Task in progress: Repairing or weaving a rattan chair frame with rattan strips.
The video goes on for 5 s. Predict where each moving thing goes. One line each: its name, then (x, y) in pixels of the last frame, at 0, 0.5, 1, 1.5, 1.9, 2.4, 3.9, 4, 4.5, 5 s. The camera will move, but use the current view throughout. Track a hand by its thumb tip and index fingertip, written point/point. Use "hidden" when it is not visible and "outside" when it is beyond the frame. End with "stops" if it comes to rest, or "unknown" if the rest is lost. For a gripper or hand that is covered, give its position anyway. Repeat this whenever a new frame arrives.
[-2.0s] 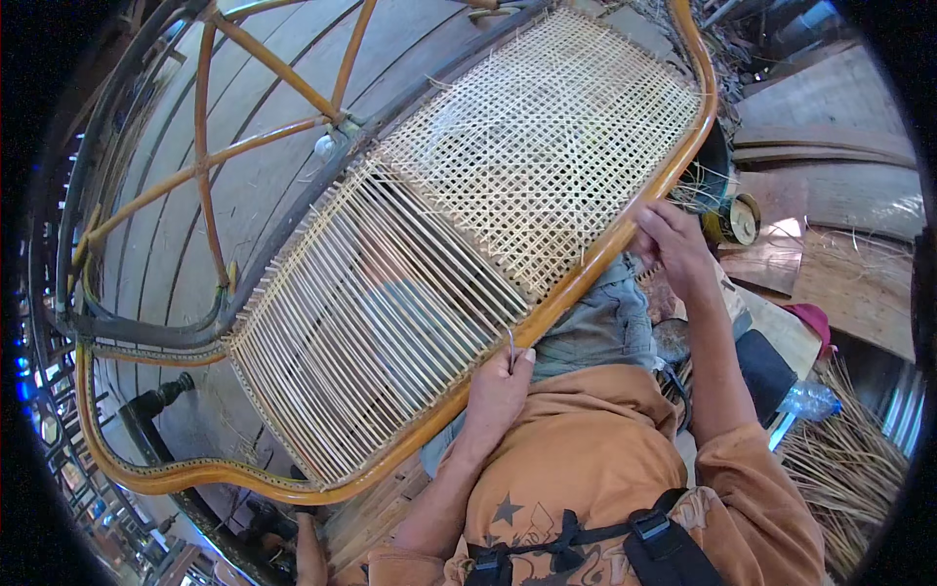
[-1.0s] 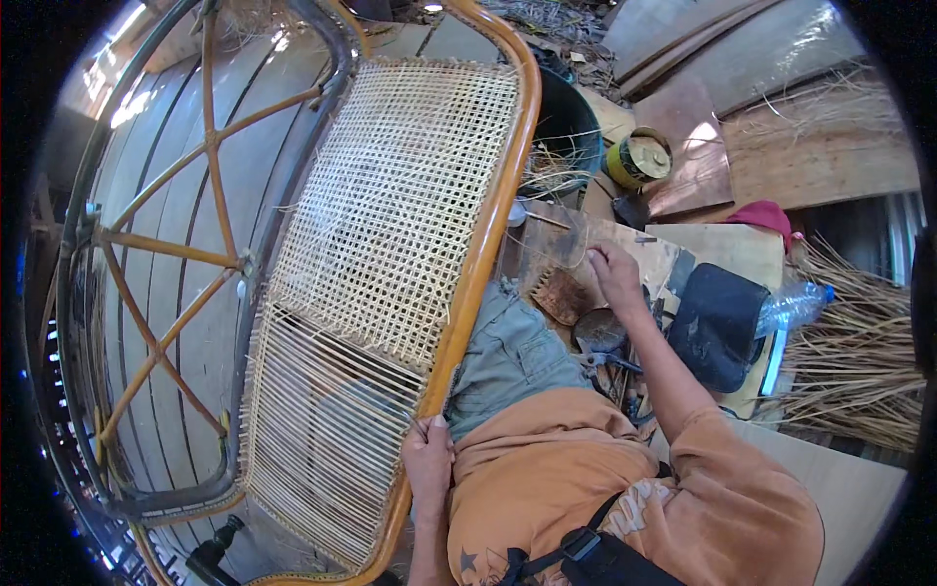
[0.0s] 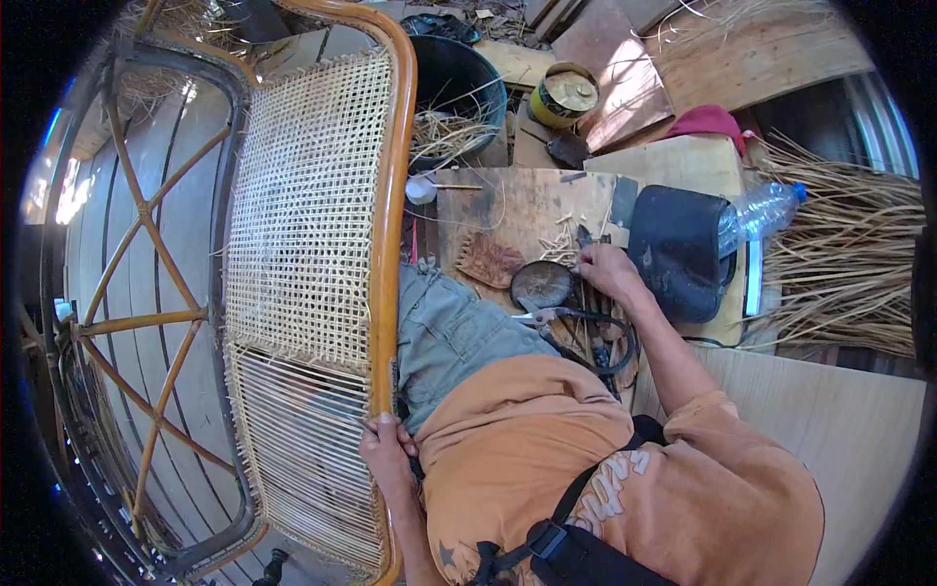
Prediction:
small knife with dark handle: (372, 428) (372, 428) (372, 427) (371, 426) (370, 424) (372, 421) (418, 409) (417, 409) (399, 412) (357, 393)
thin rattan strip: hidden hidden hidden hidden hidden hidden hidden hidden (418, 407) (385, 376)
right hand: (583, 266)/(588, 266) (599, 279)/(602, 275) (565, 272)/(554, 263) (586, 222)/(589, 217) (577, 224)/(581, 227) (578, 218)/(585, 221) (453, 380)/(440, 365) (444, 391)/(430, 377) (427, 404)/(415, 391) (403, 365)/(407, 356)

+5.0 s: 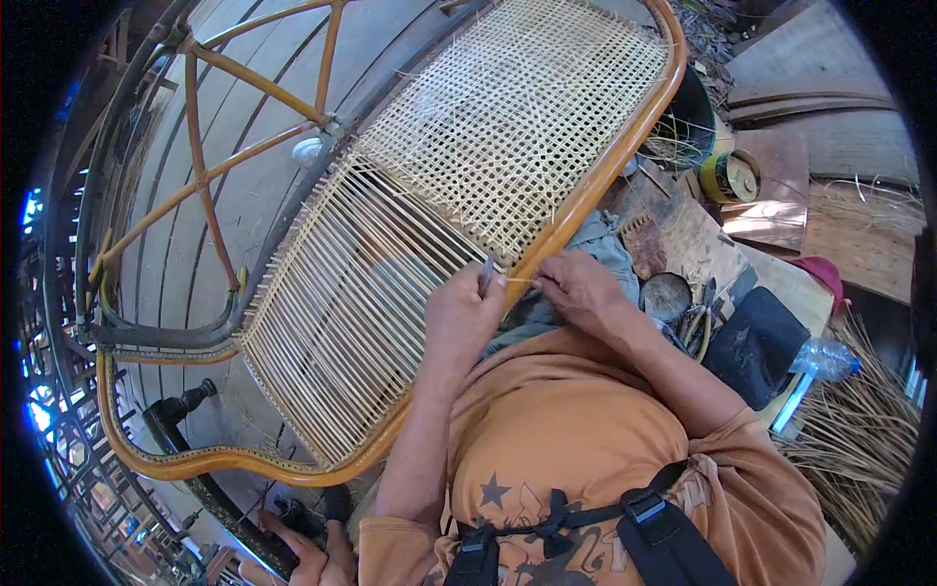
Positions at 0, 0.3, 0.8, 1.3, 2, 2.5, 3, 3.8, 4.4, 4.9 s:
small knife with dark handle: (486, 277) (486, 252) (480, 260) (485, 259) (476, 262) (477, 257) (476, 260) (494, 264) (495, 259) (490, 250)
thin rattan strip: (518, 280) (514, 268) (529, 251) (528, 255) (523, 251) stops
left hand: (502, 282)/(493, 291) (494, 261)/(479, 272) (476, 267)/(460, 275) (476, 265)/(456, 275) (470, 270)/(449, 280) (468, 263)/(451, 272) (467, 268)/(450, 276) (483, 267)/(463, 270) (484, 265)/(463, 274) (476, 254)/(459, 262)
right hand: (538, 282)/(540, 277) (535, 275)/(533, 267) (546, 250)/(553, 247) (546, 250)/(553, 248) (542, 241)/(546, 242) stops

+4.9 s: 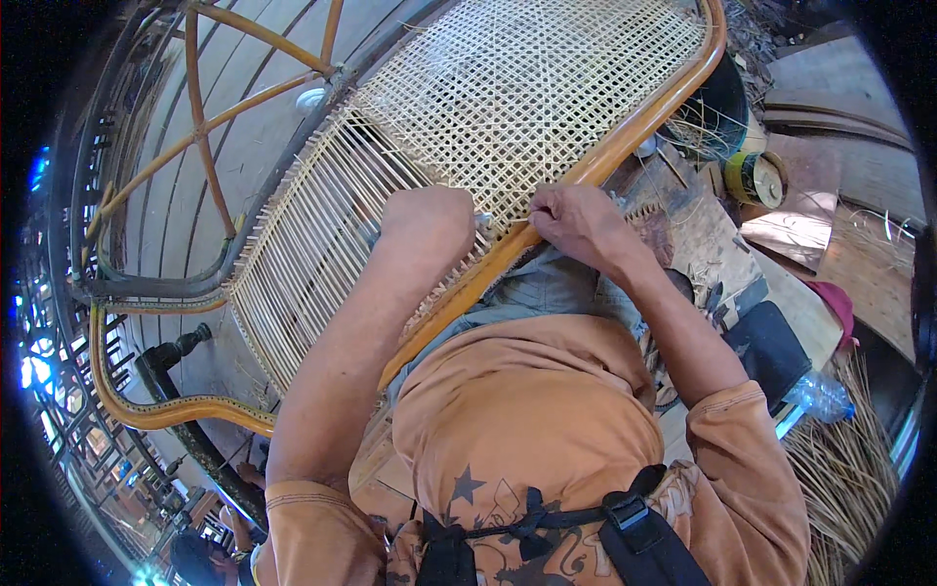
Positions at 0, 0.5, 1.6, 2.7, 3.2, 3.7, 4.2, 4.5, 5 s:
small knife with dark handle: (477, 220) (396, 191) (442, 155) (432, 153) (419, 165) (375, 205) (476, 197) stops
thin rattan strip: (520, 220) (522, 225) (520, 235) (516, 231) (517, 228) (506, 228) (506, 223) stops
left hand: (461, 223)/(444, 229) (470, 199)/(459, 202) (486, 203)/(485, 198) (481, 204)/(480, 194) (484, 211)/(475, 200) (476, 213)/(445, 206) (481, 213)/(465, 213) (476, 215)/(466, 218) (470, 218)/(458, 228)
right hand: (540, 212)/(544, 211) (525, 228)/(534, 241) (523, 247)/(528, 255) (517, 238)/(526, 251) (530, 227)/(540, 233) (534, 219)/(535, 221) stops

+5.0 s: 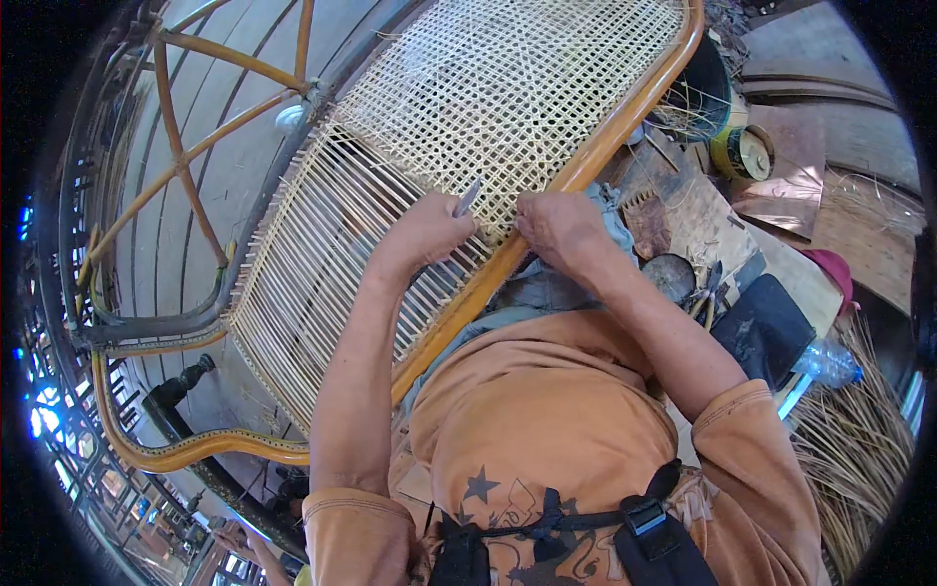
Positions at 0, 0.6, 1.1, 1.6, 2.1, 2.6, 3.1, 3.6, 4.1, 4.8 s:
left hand: (468, 223)/(457, 235) (461, 225)/(453, 234) (472, 225)/(459, 236) (471, 228)/(457, 233) (466, 227)/(449, 236) (464, 230)/(454, 240) (465, 233)/(458, 242) (467, 229)/(456, 241) (469, 228)/(454, 233) (591, 311)/(572, 300)
right hand: (529, 218)/(533, 220) (528, 216)/(536, 217) (530, 219)/(538, 220) (531, 220)/(537, 222) (528, 224)/(534, 229) (527, 225)/(537, 228) (527, 221)/(537, 222) (530, 220)/(538, 223) (525, 225)/(533, 225) (669, 284)/(668, 286)

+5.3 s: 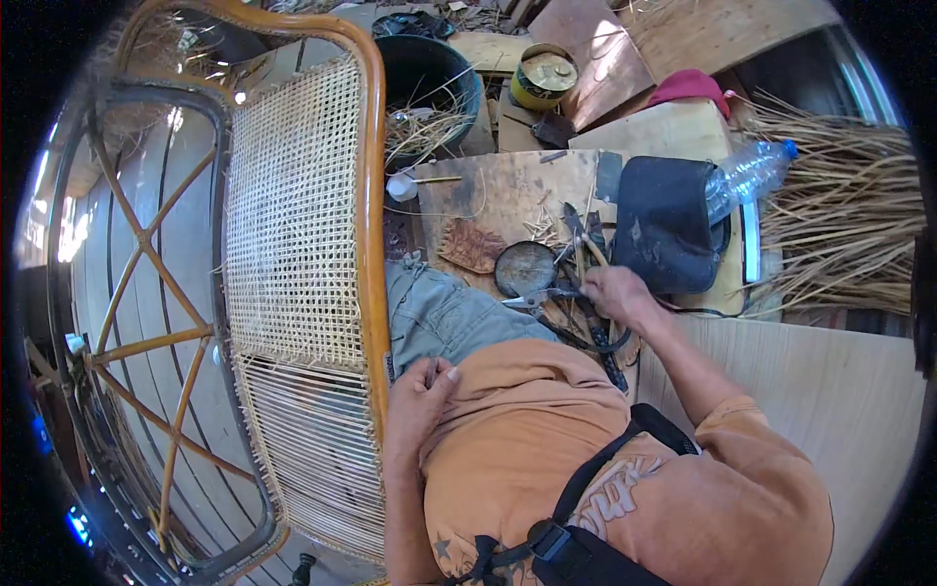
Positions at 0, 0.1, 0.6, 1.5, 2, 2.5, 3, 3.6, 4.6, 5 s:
small knife with dark handle: hidden hidden hidden hidden (467, 335) (427, 383) hidden hidden hidden hidden
thin rattan strip: hidden hidden hidden (556, 306) (495, 338) (450, 319) hidden hidden hidden hidden
round dark metal cup: (526, 270) (526, 270) (526, 270) (526, 270) (526, 270) (526, 270) (526, 270) (554, 268) (573, 270) (573, 270)
left hand: (454, 373)/(452, 375) (453, 372)/(451, 375) (452, 370)/(453, 373) (450, 366)/(451, 370) (496, 341)/(491, 334) (429, 317)/(430, 319) (480, 350)/(480, 353) (471, 348)/(472, 353) (467, 347)/(471, 350) (460, 351)/(463, 354)
right hand: (589, 285)/(592, 285) (588, 309)/(592, 309) (559, 314)/(562, 316) (569, 323)/(572, 327) (518, 351)/(520, 353) (577, 296)/(577, 294) (568, 339)/(563, 328) (584, 267)/(591, 264) (542, 294)/(546, 297) (541, 287)/(538, 275)

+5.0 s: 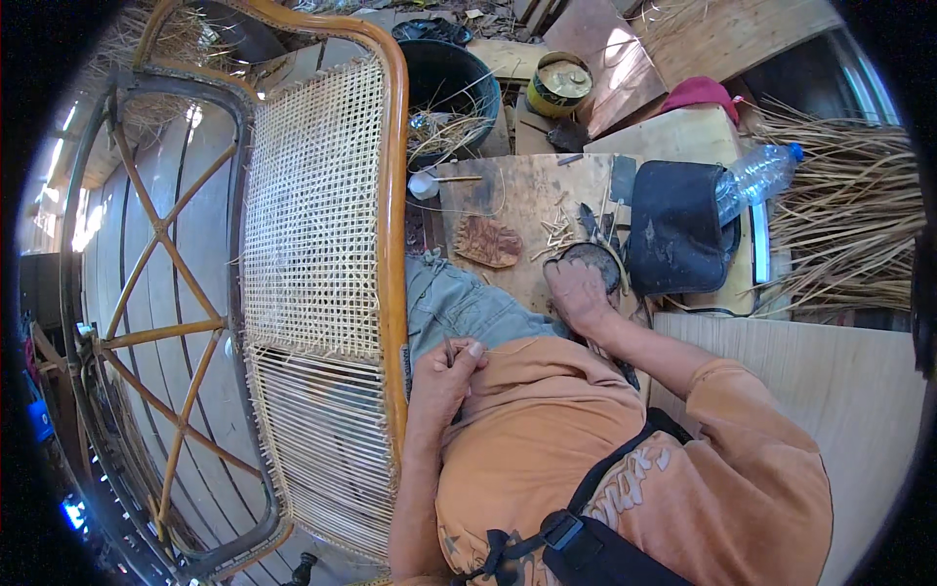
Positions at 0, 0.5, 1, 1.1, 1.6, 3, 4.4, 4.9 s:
small knife with dark handle: hidden hidden hidden (382, 426) hidden hidden (360, 377) (364, 355)
left hand: (477, 344)/(480, 347) (474, 345)/(477, 346) (362, 370)/(369, 369) (349, 374)/(358, 374) (421, 358)/(421, 353) (424, 372)/(414, 362) (362, 382)/(367, 391) (357, 362)/(356, 371)
right hand: (556, 286)/(553, 275) (504, 319)/(505, 309) (481, 246)/(481, 243) (488, 196)/(487, 197) (465, 173)/(470, 180) (481, 288)/(467, 282) (409, 323)/(415, 315) (404, 326)/(421, 318)

